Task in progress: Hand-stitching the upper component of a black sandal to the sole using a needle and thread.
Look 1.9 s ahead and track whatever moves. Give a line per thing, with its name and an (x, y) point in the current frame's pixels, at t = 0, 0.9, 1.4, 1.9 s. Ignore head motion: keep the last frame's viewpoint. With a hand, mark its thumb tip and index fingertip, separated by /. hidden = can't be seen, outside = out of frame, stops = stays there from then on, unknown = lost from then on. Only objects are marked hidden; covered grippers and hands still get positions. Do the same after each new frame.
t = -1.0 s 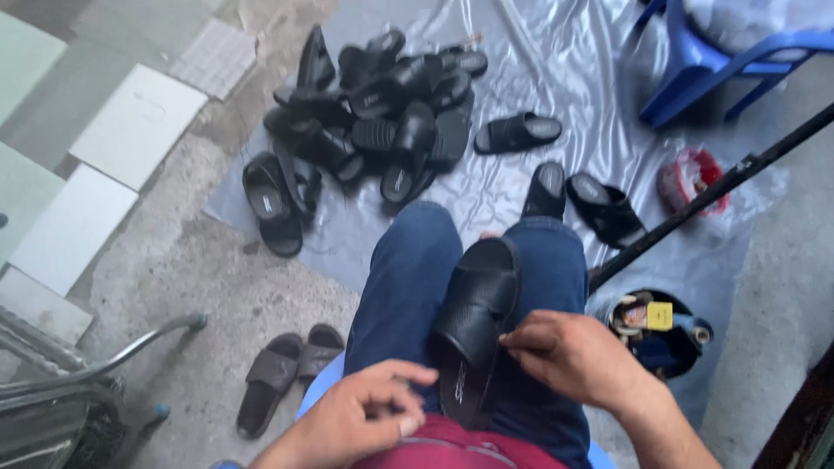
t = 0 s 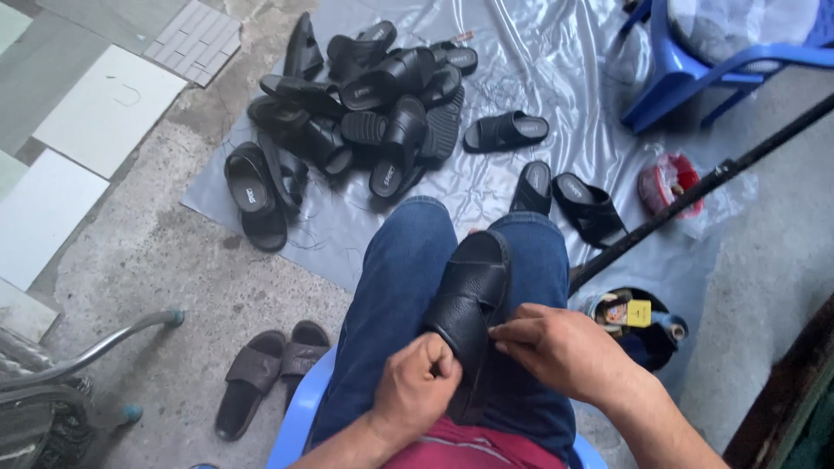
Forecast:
black slide sandal: (468, 313) (487, 296) (488, 289) (488, 310)
stitching needle with thread: hidden (505, 339) (520, 357) hidden
left hand: (449, 362)/(440, 374) (494, 347)/(496, 343) (489, 360)/(493, 353) (465, 362)/(455, 338)
right hand: (500, 347)/(489, 336) (513, 358)/(506, 329) (510, 361)/(520, 364) (562, 354)/(570, 310)

